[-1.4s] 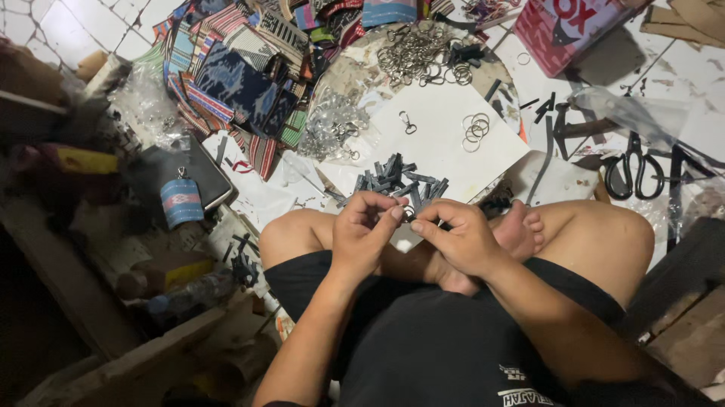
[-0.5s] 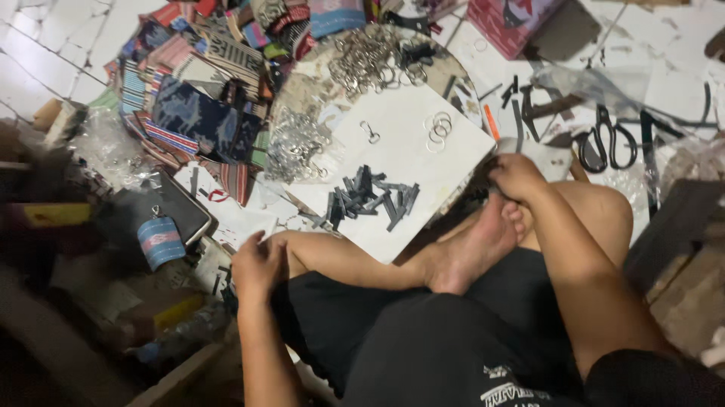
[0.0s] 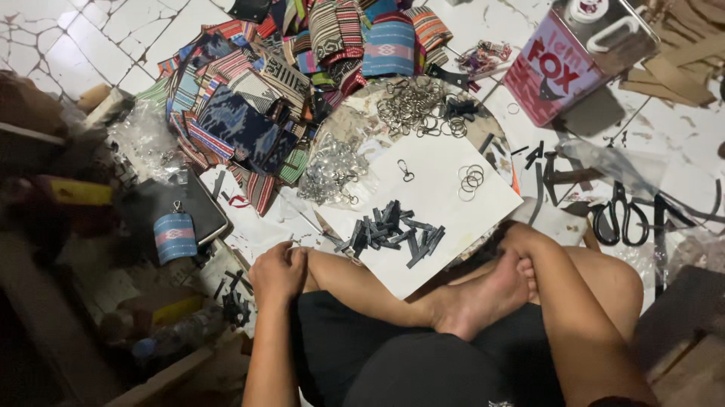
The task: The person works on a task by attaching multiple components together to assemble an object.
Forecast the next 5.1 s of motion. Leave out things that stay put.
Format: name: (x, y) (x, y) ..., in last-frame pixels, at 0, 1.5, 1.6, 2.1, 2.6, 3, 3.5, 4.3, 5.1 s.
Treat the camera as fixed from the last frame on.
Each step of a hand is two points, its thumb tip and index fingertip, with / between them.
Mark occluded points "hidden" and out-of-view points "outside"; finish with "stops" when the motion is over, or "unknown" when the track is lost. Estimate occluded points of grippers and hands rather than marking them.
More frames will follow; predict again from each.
metal swivel clasp: (406, 171) (406, 171) (406, 171) (406, 171) (406, 171) (406, 171) (406, 171) (406, 171) (401, 206)
short black strip: hidden hidden hidden hidden hidden hidden (421, 264) (393, 272) (369, 245)
left hand: (303, 251)/(291, 246) (304, 245)/(297, 238) (299, 246)/(289, 232) (298, 243)/(290, 234) (299, 244)/(291, 235) (323, 253)/(319, 242) (411, 270)/(419, 249) (394, 280)/(397, 266) (365, 249)/(368, 238)
right hand: (500, 247)/(504, 245) (521, 193)/(521, 187) (466, 202)/(464, 194) (427, 249)/(419, 241) (429, 251)/(429, 239) (428, 253)/(433, 251) (434, 273)/(436, 265) (429, 219)/(426, 208) (396, 218)/(396, 208)

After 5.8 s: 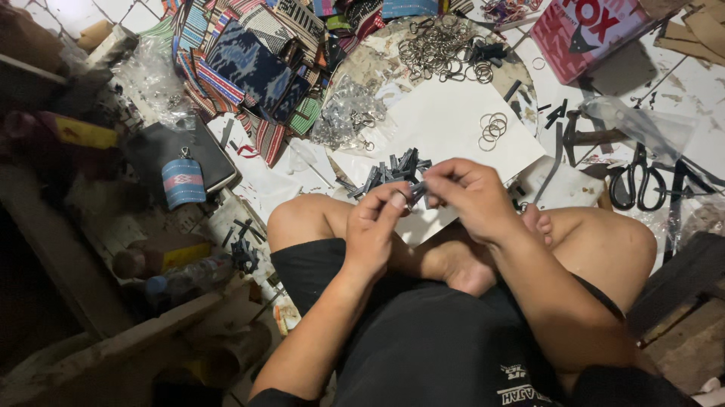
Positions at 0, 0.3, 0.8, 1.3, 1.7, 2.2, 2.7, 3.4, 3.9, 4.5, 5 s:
metal swivel clasp: (415, 194) (401, 195) (406, 195) (472, 151) (492, 98) stops
short black strip: (415, 190) (416, 187) (421, 186) (477, 143) (501, 90) (515, 90) stops
short black strip: hidden hidden hidden hidden hidden (519, 160) (492, 163) (435, 197) (424, 212) (422, 205) (425, 215)
metal swivel clasp: (367, 145) (367, 145) (367, 145) (367, 145) (367, 145) (369, 143) (372, 140) (424, 193) (414, 211) (390, 213) (395, 213)
left hand: (400, 196)/(404, 200) (396, 193)/(390, 182) (397, 200)/(395, 189) (412, 207)/(405, 190) (371, 164)/(369, 153) (373, 147)/(359, 134) (371, 134)/(361, 132) (414, 193)/(417, 181) (417, 211)/(419, 200) (409, 212)/(402, 201) (415, 216)/(413, 204)
right hand: (428, 180)/(426, 174) (444, 183)/(444, 169) (433, 199)/(435, 183) (477, 152)/(480, 140) (511, 97)/(511, 92) (528, 167)/(533, 159) (498, 172)/(506, 162) (444, 199)/(443, 186) (427, 215)/(432, 201) (435, 220)/(436, 202) (429, 223)/(436, 222)

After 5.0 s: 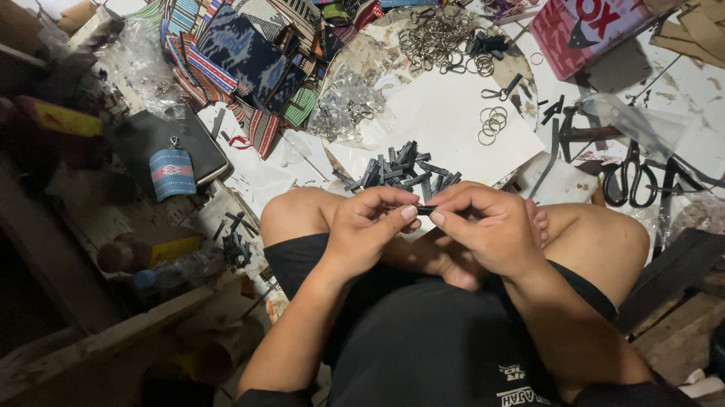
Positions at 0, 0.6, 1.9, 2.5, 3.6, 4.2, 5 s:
short black strip: (425, 210) (429, 207) (332, 159) (331, 161) (411, 171) (427, 181) (431, 191)
metal key ring: (536, 58) (536, 58) hidden hidden (512, 159) (463, 182) (436, 197)
left hand: (414, 211)/(412, 198) (421, 214)/(418, 199) (324, 168)/(317, 165) (324, 169)/(319, 166) (403, 181)/(395, 171) (424, 191)/(414, 176) (430, 197)/(420, 184)
right hand: (429, 219)/(436, 217) (435, 217)/(440, 215) (533, 80)/(533, 76) (543, 82)/(542, 77) (518, 159)/(519, 146) (471, 183)/(470, 168) (432, 206)/(430, 198)

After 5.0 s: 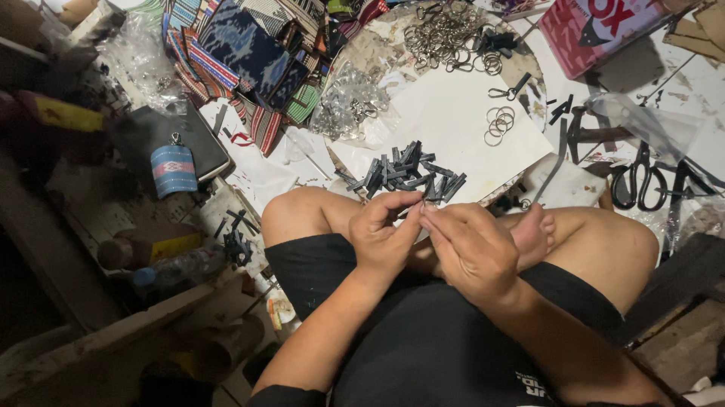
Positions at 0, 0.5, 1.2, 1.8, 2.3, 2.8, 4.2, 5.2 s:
short black strip: (424, 200) (428, 198) (438, 212) (438, 213) (445, 221) (453, 202) (444, 219) (445, 237)
metal swivel clasp: hidden hidden (406, 224) (409, 226) (415, 231) (428, 199) (428, 198) (430, 224)
metal key ring: (428, 208) (420, 212) (431, 228) (432, 228) (440, 235) (446, 212) (439, 210) (438, 229)
left hand: (424, 205)/(414, 191) (422, 206)/(413, 191) (432, 220)/(420, 204) (433, 221)/(421, 205) (441, 233)/(429, 209) (423, 215)/(405, 182) (429, 202)/(426, 177) (431, 223)/(433, 194)
right hand: (424, 217)/(421, 209) (437, 220)/(439, 212) (442, 221)/(443, 206) (448, 221)/(449, 209) (450, 224)/(454, 215) (463, 208)/(461, 200) (447, 222)/(449, 214) (441, 243)/(444, 249)

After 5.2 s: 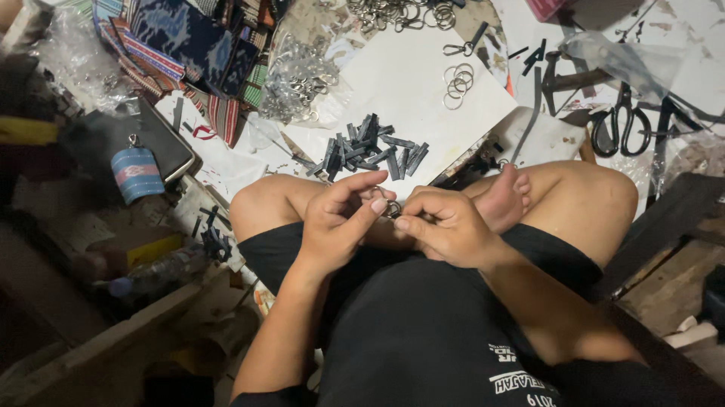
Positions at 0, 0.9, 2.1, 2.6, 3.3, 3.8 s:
left hand: (383, 204)/(383, 173) (301, 193)/(285, 177) (265, 194)/(254, 184) (271, 189)/(255, 181) (274, 190)/(259, 181) (369, 179)/(370, 168)
right hand: (396, 224)/(401, 229) (500, 147)/(505, 144) (526, 65)/(526, 61) (388, 131)/(384, 127) (377, 142)/(364, 134) (394, 175)/(389, 147)

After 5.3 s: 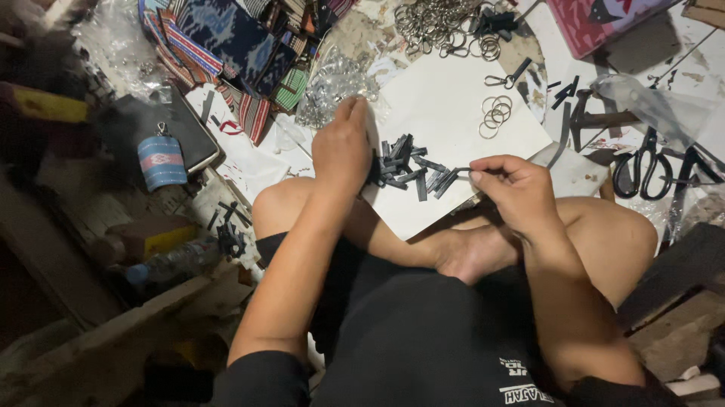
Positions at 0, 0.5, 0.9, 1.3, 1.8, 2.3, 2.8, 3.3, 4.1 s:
short black strip: (462, 170) (467, 171) (448, 180) (430, 187) (421, 204) (426, 217) (430, 211) stops
metal swivel clasp: hidden hidden (371, 153) (410, 184) (416, 208) (419, 216) (399, 212) (404, 214) (406, 212)
left hand: (358, 127)/(364, 105) (366, 117)/(364, 116) (384, 154)/(377, 135) (400, 184)/(402, 170) (411, 201)/(415, 186) (421, 216)/(418, 202) (418, 213)/(407, 201) (416, 216)/(407, 204) (415, 216)/(418, 195)
right hand: (474, 175)/(475, 163) (478, 179)/(479, 166) (458, 189)/(464, 175) (439, 194)/(443, 179) (431, 208)/(435, 192) (425, 223)/(429, 207) (439, 215)/(438, 196) (430, 228)/(437, 227) (435, 223)/(441, 223)

